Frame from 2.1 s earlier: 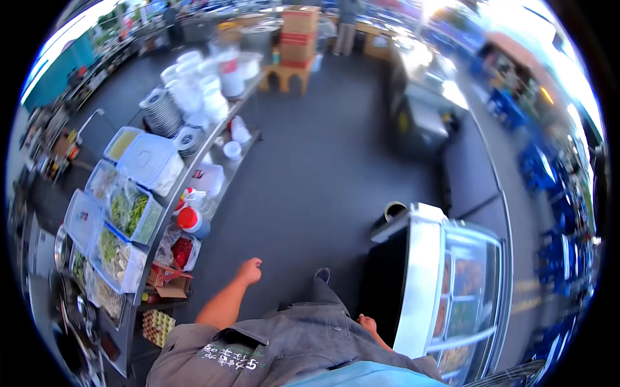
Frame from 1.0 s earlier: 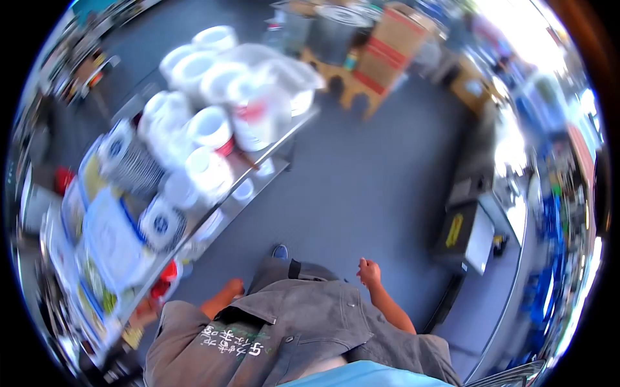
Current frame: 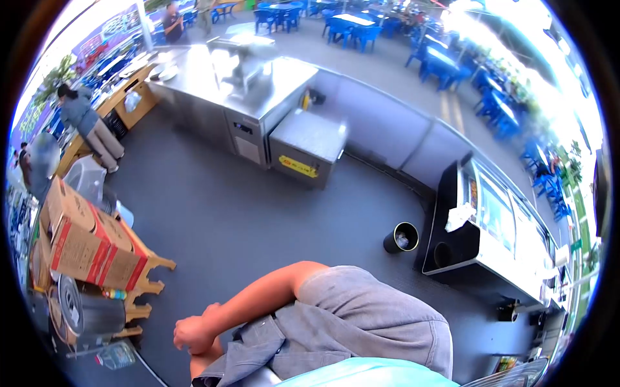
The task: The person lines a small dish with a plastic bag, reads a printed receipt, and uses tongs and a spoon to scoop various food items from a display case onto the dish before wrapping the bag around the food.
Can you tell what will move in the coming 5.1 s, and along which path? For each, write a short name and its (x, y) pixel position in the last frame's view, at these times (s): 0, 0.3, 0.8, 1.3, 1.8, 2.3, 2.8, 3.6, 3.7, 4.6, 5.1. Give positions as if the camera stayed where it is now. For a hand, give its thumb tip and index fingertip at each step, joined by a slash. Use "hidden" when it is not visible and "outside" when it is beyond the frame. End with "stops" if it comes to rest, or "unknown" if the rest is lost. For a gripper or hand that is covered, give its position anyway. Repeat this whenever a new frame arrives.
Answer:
right hand: (195, 352)/(187, 349) (166, 343)/(157, 341) (152, 328)/(143, 318) (173, 327)/(159, 321) (344, 292)/(339, 289) (417, 328)/(408, 331) outside unknown

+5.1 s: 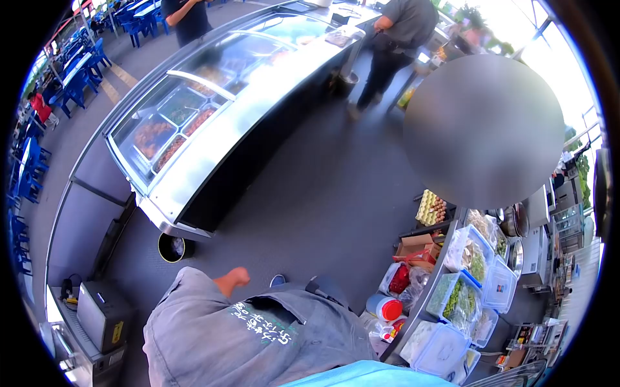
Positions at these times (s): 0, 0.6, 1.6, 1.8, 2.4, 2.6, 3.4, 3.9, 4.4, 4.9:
blue and white square dish: hidden (380, 151) (303, 56) (297, 47) (304, 53) stops
left hand: (245, 281)/(244, 280) (288, 171)/(290, 172) (284, 43)/(289, 46) (280, 36)/(283, 43) (306, 47)/(297, 51) stops
right hand: (443, 357)/(440, 349) (399, 144)/(395, 144) (318, 43)/(318, 47) (308, 36)/(309, 40) (334, 28)/(337, 33) (339, 26)/(340, 31) (338, 27)/(340, 31) (341, 13)/(341, 16) (343, 10)/(342, 12) (351, 8)/(350, 10)

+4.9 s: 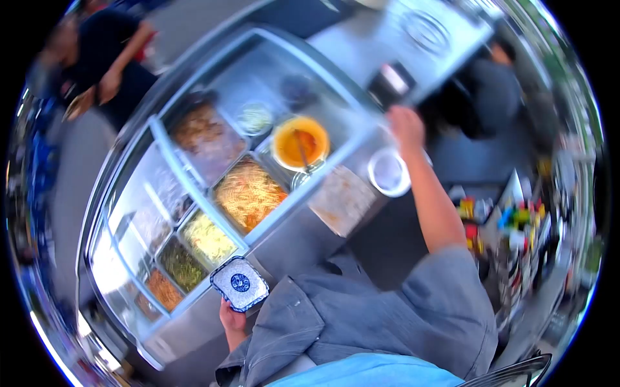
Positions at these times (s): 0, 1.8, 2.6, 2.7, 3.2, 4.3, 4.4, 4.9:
printed paper receipt: (392, 77) (392, 77) (408, 102) (409, 96) (425, 92) (432, 88) (432, 86) (427, 80)
right hand: (414, 125)/(410, 124) (422, 116)/(420, 115) (411, 109)/(420, 89) (416, 101)/(420, 94) (430, 93)/(426, 93) (430, 93)/(428, 94) (430, 93)/(428, 93) (443, 87)/(439, 89)

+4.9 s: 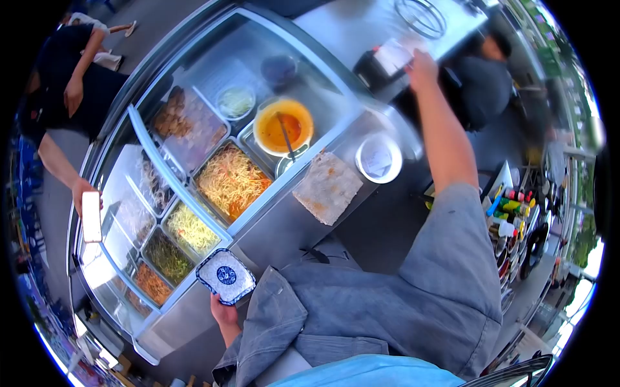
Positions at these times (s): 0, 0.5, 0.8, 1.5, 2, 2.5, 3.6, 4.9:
blue and white square dish: (226, 276) (237, 263) (236, 268) (229, 271) stops
printed paper receipt: (411, 46) (422, 44) (430, 54) (426, 53) (426, 50) (418, 48) (454, 67) (327, 183)
printed paper receipt: (389, 58) (389, 58) (389, 58) (389, 58) (389, 58) (389, 58) (393, 114) hidden
left hand: (218, 292)/(216, 277) (220, 290)/(220, 284) (217, 292)/(219, 288) (197, 277)/(200, 273) (265, 180)/(267, 172) (379, 57)/(377, 48) (385, 128)/(379, 130) (310, 201)/(308, 197)
right hand: (428, 54)/(424, 57) (433, 56)/(427, 56) (436, 54)/(430, 56) (415, 53)/(419, 53) (421, 56)/(424, 59) (418, 55)/(420, 54) (447, 74)/(449, 69) (341, 191)/(341, 194)

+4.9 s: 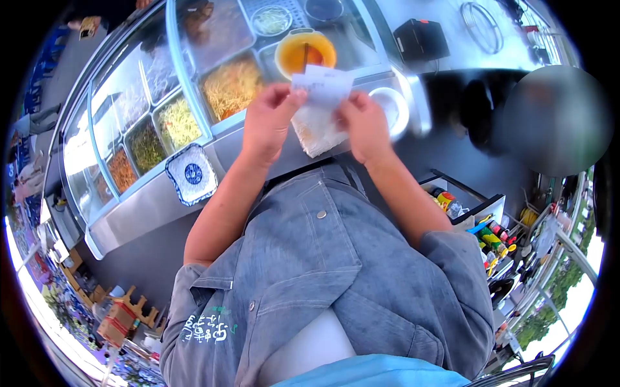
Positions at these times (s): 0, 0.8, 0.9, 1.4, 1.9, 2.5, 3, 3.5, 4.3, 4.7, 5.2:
printed paper receipt: (325, 86) (275, 150) (281, 146) (308, 146) (318, 119) (356, 104) (375, 101) (375, 114) stops
white paper bowl: (390, 110) (390, 110) (390, 110) (390, 110) (390, 120) (405, 116) (406, 114) (399, 120) hidden hidden hidden
left hand: (300, 93)/(300, 92) (233, 140)/(260, 143) (238, 137)/(264, 140) (293, 143)/(296, 141) (302, 113)/(301, 114) (350, 102)/(347, 103) (368, 108)/(362, 102) (288, 187)/(286, 184) (253, 290)/(248, 283) (196, 294)/(195, 290) (137, 288)/(139, 288)
right hand: (336, 101)/(334, 105) (287, 156)/(287, 152) (294, 152)/(294, 150) (358, 150)/(355, 151) (399, 128)/(390, 130) (421, 130)/(413, 124) (417, 133)/(409, 128) (413, 138)/(404, 136) (238, 231)/(240, 231) (181, 250)/(184, 247) (124, 265)/(127, 262)

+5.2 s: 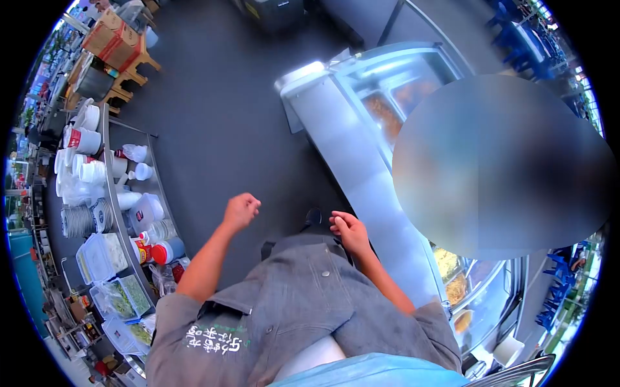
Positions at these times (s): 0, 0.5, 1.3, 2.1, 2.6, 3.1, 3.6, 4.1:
clear plastic bag: hidden hidden (281, 36) (316, 304) (375, 356) (427, 354) (460, 336) (452, 336)
left hand: (255, 197)/(255, 201) (314, 55)/(312, 60) (270, 36)/(267, 40) (303, 295)/(325, 299) (417, 330)/(391, 358) (438, 343)/(434, 343) (447, 349)/(446, 344) (447, 348)/(446, 341)
right hand: (338, 216)/(333, 211) (334, 175)/(335, 175) (304, 162)/(306, 164) (324, 321)/(332, 318) (378, 375)/(379, 369) (418, 371)/(419, 371) (453, 347)/(450, 346) (450, 344)/(449, 344)

